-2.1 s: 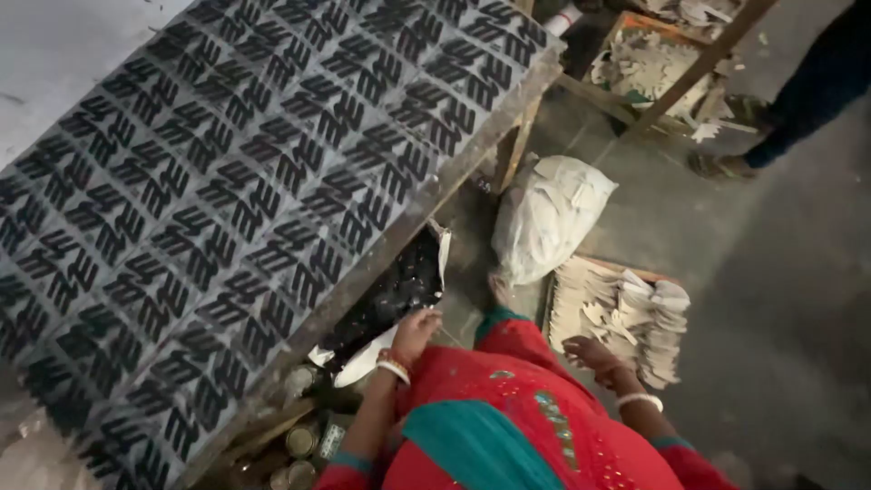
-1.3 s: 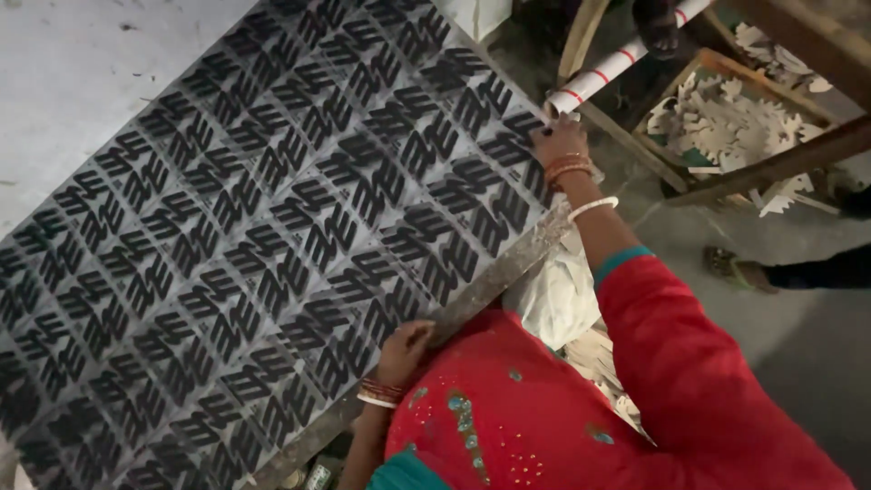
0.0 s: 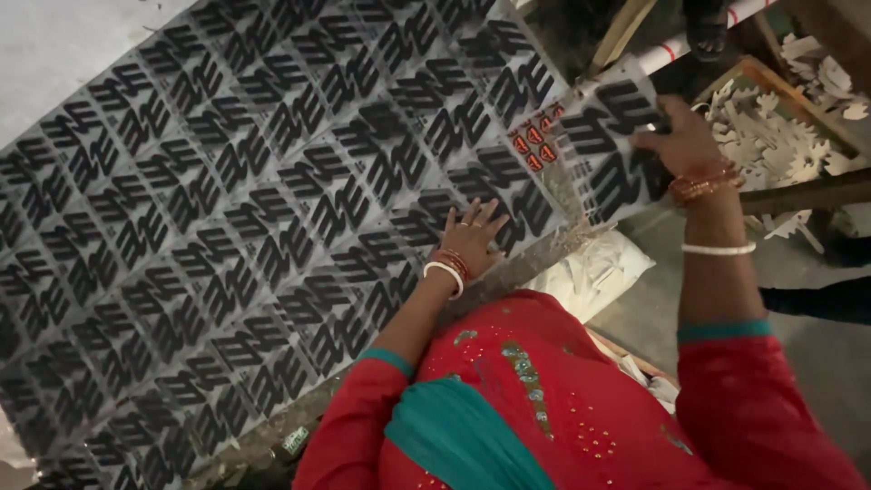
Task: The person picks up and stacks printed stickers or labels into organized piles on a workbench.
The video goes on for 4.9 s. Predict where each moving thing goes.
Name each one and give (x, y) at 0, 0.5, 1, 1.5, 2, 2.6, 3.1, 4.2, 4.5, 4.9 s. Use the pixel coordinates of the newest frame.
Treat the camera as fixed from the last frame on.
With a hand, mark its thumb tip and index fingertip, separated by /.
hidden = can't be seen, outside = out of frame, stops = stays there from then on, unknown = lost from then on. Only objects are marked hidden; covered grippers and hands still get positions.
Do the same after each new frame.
first stack of black-logo sticker sheets: (612, 142) (508, 197) (501, 197) (473, 206) (516, 188) (446, 213) (399, 196) (419, 207) (435, 209) (473, 186)
left hand: (502, 256)/(505, 217) (458, 254)/(455, 232) (457, 260)/(456, 230) (456, 253)/(452, 224) (434, 263)/(427, 240) (420, 285)/(403, 252) (414, 275)/(395, 245) (427, 215)/(408, 199) (432, 219)/(421, 190) (414, 214)/(406, 191)
right hand: (633, 139)/(658, 99) (545, 162)/(560, 160) (515, 173)/(543, 179) (499, 191)/(502, 170) (541, 172)/(544, 145) (468, 186)/(486, 174) (447, 180)/(450, 144) (495, 213)/(500, 191) (518, 218)/(524, 209) (545, 202)/(541, 195)

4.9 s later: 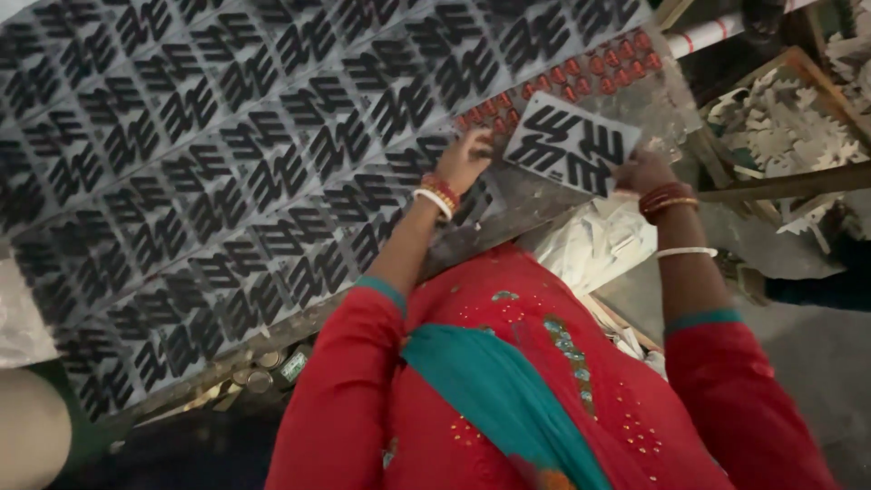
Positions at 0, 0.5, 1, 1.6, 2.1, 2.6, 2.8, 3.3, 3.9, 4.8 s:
first stack of black-logo sticker sheets: (572, 146) (633, 133) (633, 133) (633, 133) (633, 133) (633, 133) (633, 133) (633, 133) hidden hidden
thick stack of black-logo sticker sheets: (442, 184) (442, 184) (487, 168) (472, 166) (435, 208) (433, 225) (437, 225) (414, 278) (404, 279) (385, 314)
small bunch of black-logo sticker sheets: (102, 374) (102, 374) (102, 374) (102, 374) (102, 374) (102, 374) (102, 374) (102, 374) (102, 374) (148, 414)
left hand: (488, 160)/(488, 132) (419, 245)/(411, 221) (451, 244)/(441, 220) (452, 242)/(443, 214) (428, 257)/(420, 233) (424, 259)/(422, 238) (424, 256)/(420, 237) (430, 250)/(429, 232) (237, 295)/(203, 297) (237, 325)/(218, 330)
right hand: (617, 184)/(617, 177) (510, 173)/(536, 137) (533, 140)/(555, 135) (558, 125)/(573, 107) (512, 167)/(527, 150) (508, 143)/(509, 160) (485, 167)/(508, 160) (512, 172)/(521, 143) (526, 174)/(543, 168) (524, 187)/(536, 192)

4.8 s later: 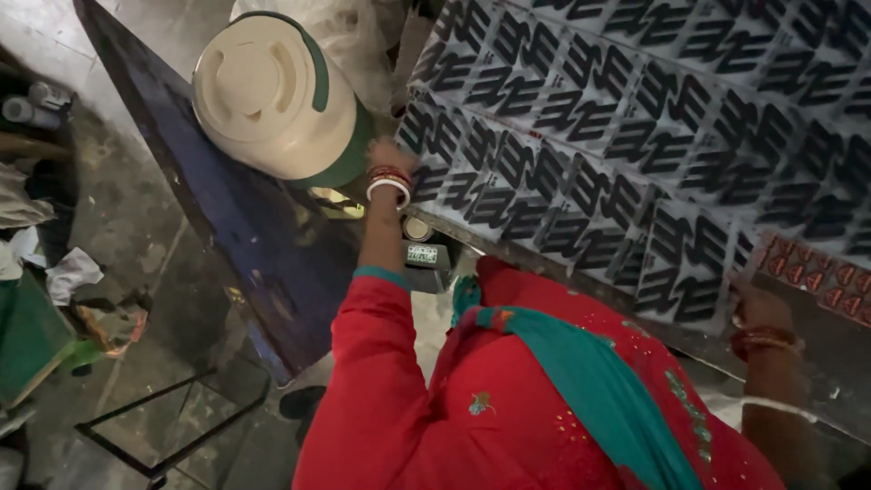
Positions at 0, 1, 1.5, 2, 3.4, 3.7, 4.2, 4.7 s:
thick stack of black-logo sticker sheets: (687, 265) (704, 265) (734, 255) (619, 223) (686, 207) (678, 246) (585, 221) (580, 214)
small bunch of black-logo sticker sheets: (426, 150) (467, 147) (562, 131) (578, 171) (652, 126) (588, 146) (607, 158) hidden
black-logo sticker sheet: hidden hidden hidden hidden (542, 166) (542, 166) (524, 166) (510, 165)
left hand: (408, 152)/(390, 142) (400, 149)/(396, 127) (442, 150)/(437, 113) (473, 162)/(454, 157) (498, 164)/(498, 138) (469, 163)/(458, 129) (491, 193)/(484, 167) (479, 162)/(462, 157)
right hand: (731, 281)/(729, 294) (714, 280)/(748, 266) (744, 275)/(785, 262) (682, 239)/(680, 245) (696, 255)/(725, 233) (686, 262)/(720, 251) (633, 229)/(645, 215) (631, 238)/(633, 234)

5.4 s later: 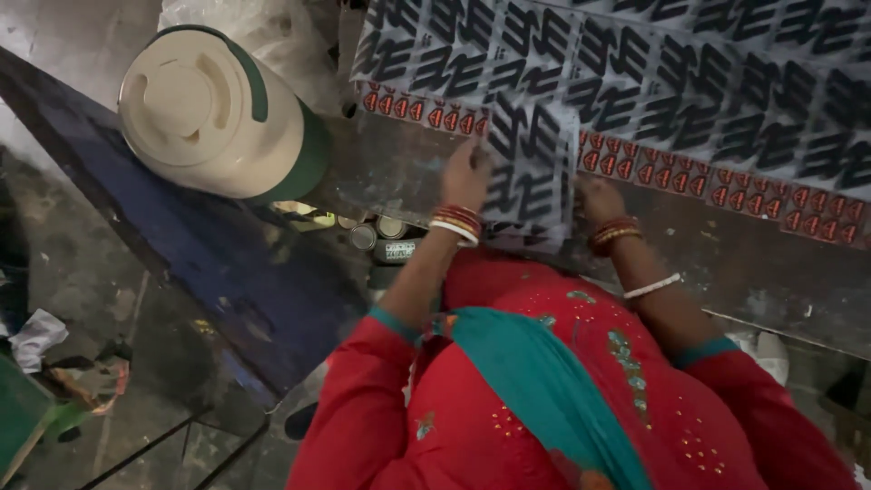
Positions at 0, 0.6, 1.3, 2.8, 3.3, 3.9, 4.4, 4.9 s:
thick stack of black-logo sticker sheets: (528, 170) (525, 178) (537, 173) (595, 210) (618, 222) outside outside outside
left hand: (488, 156)/(476, 136) (513, 184)/(486, 171) (515, 197)/(509, 184) (548, 214)/(543, 184) (556, 216)/(562, 179) (815, 243)/(831, 201) (810, 238)/(807, 196) (648, 211)/(649, 198)
right hand: (573, 178)/(573, 191) (558, 167)/(591, 172) (538, 187)/(562, 170) (616, 232)/(639, 208) (631, 262)/(653, 233) outside outside outside

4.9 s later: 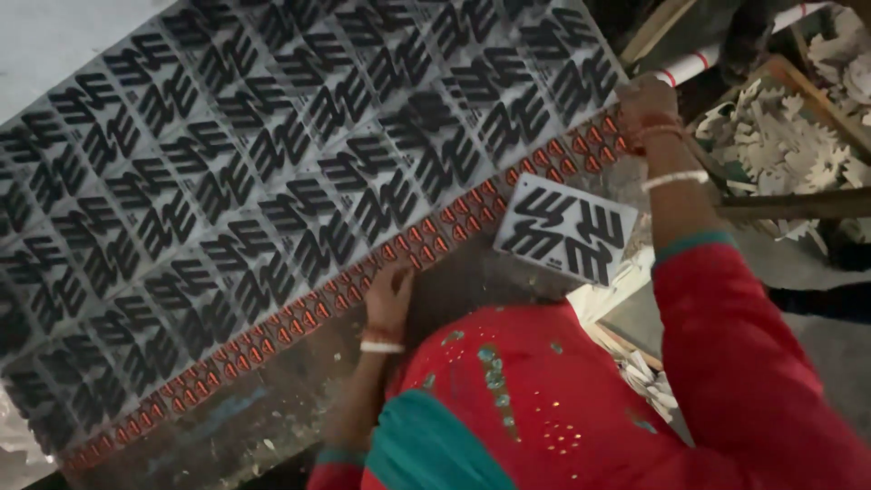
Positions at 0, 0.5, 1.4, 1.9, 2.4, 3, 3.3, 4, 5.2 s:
few clear black-logo sticker sheets: (577, 68) (577, 68) (549, 79) (579, 68) (573, 57) (578, 58) (597, 48) (576, 57) (517, 100)
left hand: (409, 273)/(404, 264) (394, 321)/(391, 313) (402, 315)/(401, 308) (403, 313)/(398, 304) (403, 314)/(400, 306) (407, 311)/(404, 303) (408, 310)/(404, 301) (408, 307)/(405, 300) (416, 307)/(412, 298)
right hand: (620, 88)/(632, 90) (618, 59)/(634, 64) (592, 110)/(568, 89) (590, 92)/(606, 77) (580, 87)/(622, 75) (593, 86)/(632, 58) (656, 42)/(664, 28) (598, 83)/(619, 71) (531, 93)/(572, 92)

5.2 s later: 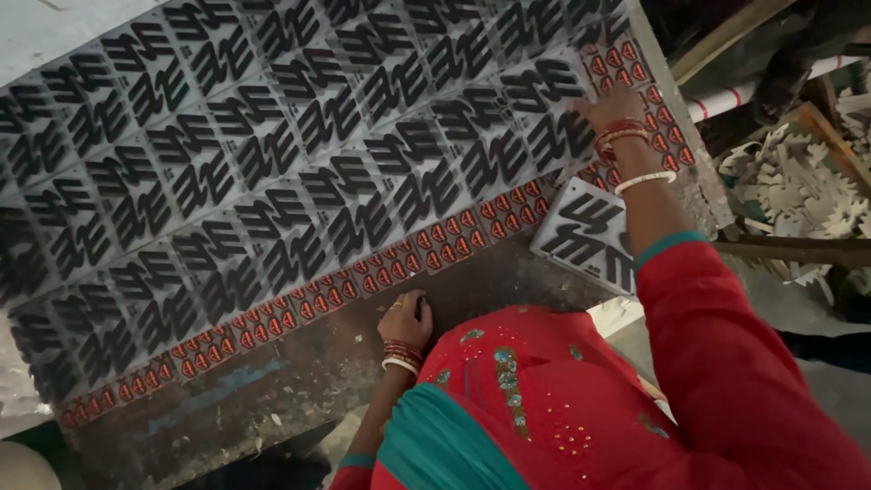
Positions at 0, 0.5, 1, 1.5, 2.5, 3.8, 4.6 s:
few clear black-logo sticker sheets: (551, 112) (576, 60) (515, 100) (493, 129) stops
right hand: (567, 106)/(607, 111) (608, 67)/(616, 41) (550, 90)/(569, 78) (572, 86)/(597, 80) (560, 91)/(596, 106) (572, 109)/(610, 106) (552, 102)/(561, 96)

